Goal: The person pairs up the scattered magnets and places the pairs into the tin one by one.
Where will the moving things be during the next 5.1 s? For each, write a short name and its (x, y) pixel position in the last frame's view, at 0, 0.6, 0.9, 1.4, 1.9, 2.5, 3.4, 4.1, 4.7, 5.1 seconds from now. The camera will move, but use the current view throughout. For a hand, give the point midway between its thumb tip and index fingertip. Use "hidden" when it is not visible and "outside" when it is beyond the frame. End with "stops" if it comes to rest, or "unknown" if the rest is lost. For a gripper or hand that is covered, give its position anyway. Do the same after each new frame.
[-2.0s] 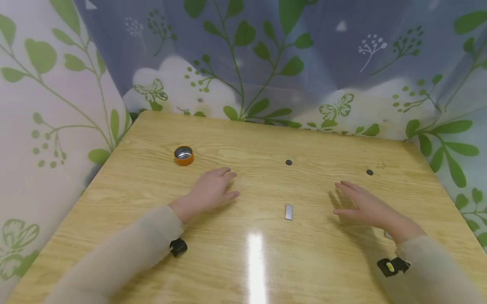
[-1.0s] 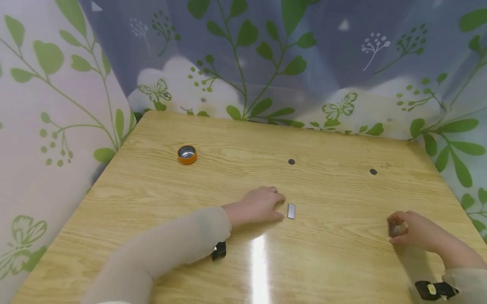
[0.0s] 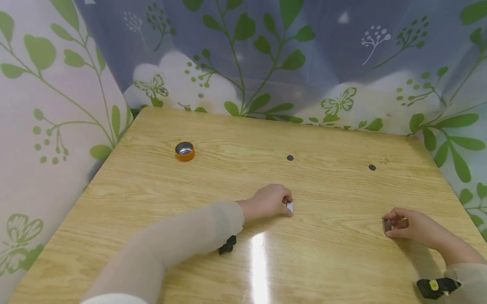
silver rectangular magnet: (290, 207) (291, 207) (292, 208) (299, 211) (305, 213) (308, 213) (312, 215) (317, 215) (323, 218) (326, 219)
silver rectangular magnet: (387, 225) (382, 224) (378, 223) (375, 223) (373, 222) (369, 222) (364, 222) stops
left hand: (290, 207) (289, 207) (290, 208) (296, 210) (302, 213) (304, 213) (309, 214) (314, 215) (320, 218) (321, 218)
right hand: (377, 224) (373, 223) (370, 221) (367, 220) (365, 220) (362, 219) (356, 219) stops

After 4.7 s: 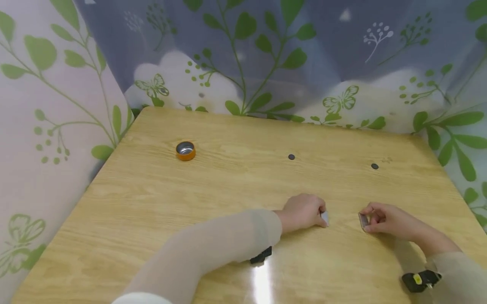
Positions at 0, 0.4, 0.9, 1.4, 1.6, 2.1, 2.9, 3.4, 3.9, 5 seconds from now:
silver rectangular magnet: (325, 218) (327, 218) (327, 219) (327, 219) (327, 218) (330, 219) (335, 220) (338, 220) (343, 220) (347, 220)
silver rectangular magnet: (364, 221) (363, 221) (360, 222) (360, 222) (358, 221) (355, 220) stops
left hand: (321, 217) (323, 218) (323, 217) (323, 218) (323, 218) (325, 219) (329, 221) (332, 220) (337, 220) (339, 220)
right hand: (357, 219) (355, 219) (353, 220) (353, 220) (351, 219) (348, 219) stops

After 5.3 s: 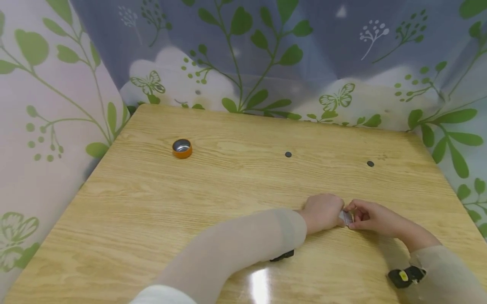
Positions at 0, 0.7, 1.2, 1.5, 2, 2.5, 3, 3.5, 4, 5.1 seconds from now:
silver rectangular magnet: (344, 217) (340, 216) (340, 216) (340, 216) (340, 217) (340, 217) (340, 217) (338, 215) (342, 212) (342, 204)
silver rectangular magnet: (349, 219) (347, 217) (348, 217) (348, 217) (348, 217) (348, 217) (348, 218) (346, 216) (348, 214) (349, 208)
left hand: (336, 216) (306, 197) (275, 186) (255, 172) (221, 166) (185, 162) (180, 147) (185, 147) (189, 152) (190, 153)
right hand: (342, 216) (340, 213) (341, 213) (340, 213) (341, 213) (341, 214) (340, 215) (337, 213) (336, 211) (344, 197)

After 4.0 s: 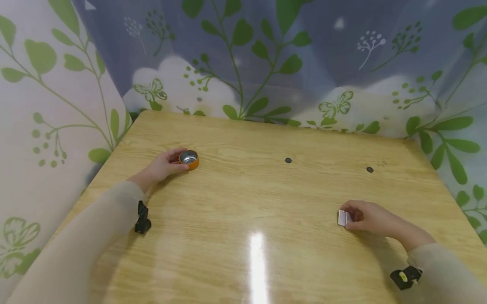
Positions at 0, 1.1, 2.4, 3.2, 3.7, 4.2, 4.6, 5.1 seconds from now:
silver rectangular magnet: (342, 218) (342, 209) (325, 191) (308, 186) (298, 183) (286, 179) (276, 176) (264, 172)
silver rectangular magnet: (348, 220) (349, 214) (330, 198) (314, 193) (304, 190) (291, 185) (282, 182) (269, 177)
right hand: (336, 216) (344, 203) (328, 187) (312, 183) (302, 180) (290, 177) (282, 174) (270, 170)

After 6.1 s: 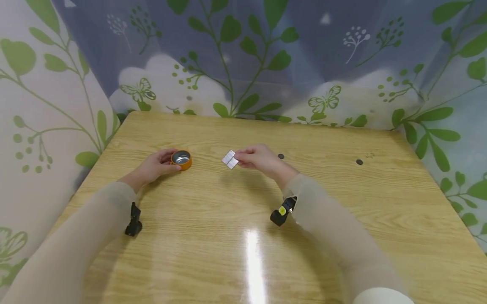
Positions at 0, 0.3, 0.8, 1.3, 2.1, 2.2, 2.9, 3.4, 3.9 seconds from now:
silver rectangular magnet: (228, 157) (222, 156) (215, 156) (207, 155) (190, 150) (190, 149) (185, 153) stops
silver rectangular magnet: (233, 162) (227, 161) (219, 161) (212, 160) (193, 155) (192, 154) (188, 156) stops
right hand: (236, 156) (230, 155) (223, 155) (216, 154) (199, 149) (198, 149) (193, 152) (189, 154) (203, 153)

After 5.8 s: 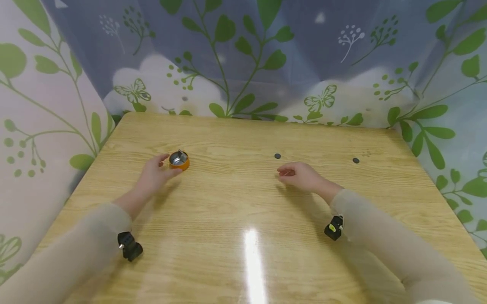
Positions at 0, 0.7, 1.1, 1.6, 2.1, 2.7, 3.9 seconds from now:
black round magnet: (278, 155) (278, 155) (278, 155) (278, 155) (277, 156) (280, 162) (287, 167)
black round magnet: (355, 160) (355, 160) (355, 160) (355, 160) (356, 161) (350, 165) (332, 170)
left hand: (179, 162) (219, 164) (250, 161) (278, 154) (277, 155) (280, 161) (286, 166)
right hand: (277, 173) (306, 170) (329, 171) (348, 173) (352, 161) (344, 166) (329, 170)

